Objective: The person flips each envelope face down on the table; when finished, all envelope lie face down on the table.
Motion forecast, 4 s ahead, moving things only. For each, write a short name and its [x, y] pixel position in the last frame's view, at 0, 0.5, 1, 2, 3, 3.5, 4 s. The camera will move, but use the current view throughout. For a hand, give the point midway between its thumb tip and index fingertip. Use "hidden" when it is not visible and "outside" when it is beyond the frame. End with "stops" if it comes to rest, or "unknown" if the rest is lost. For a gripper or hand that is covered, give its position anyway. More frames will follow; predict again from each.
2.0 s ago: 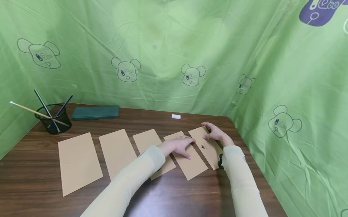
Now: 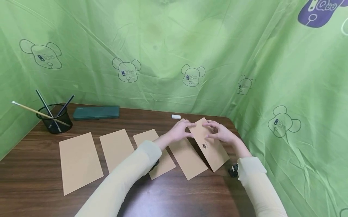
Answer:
left hand: [195, 131] [191, 126] [189, 128] [189, 126] [192, 132] [191, 142] [191, 145]
right hand: [204, 131] [204, 137] [203, 143] [212, 140] [216, 140] [218, 142] [217, 146]

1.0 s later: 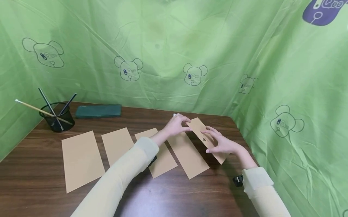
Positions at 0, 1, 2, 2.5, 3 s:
brown paper envelope: [208, 140] [210, 142] [212, 145] stops
left hand: [191, 127] [191, 125] [194, 131] [192, 141] [192, 144]
right hand: [204, 142] [214, 139] [218, 140] [220, 141] [219, 145]

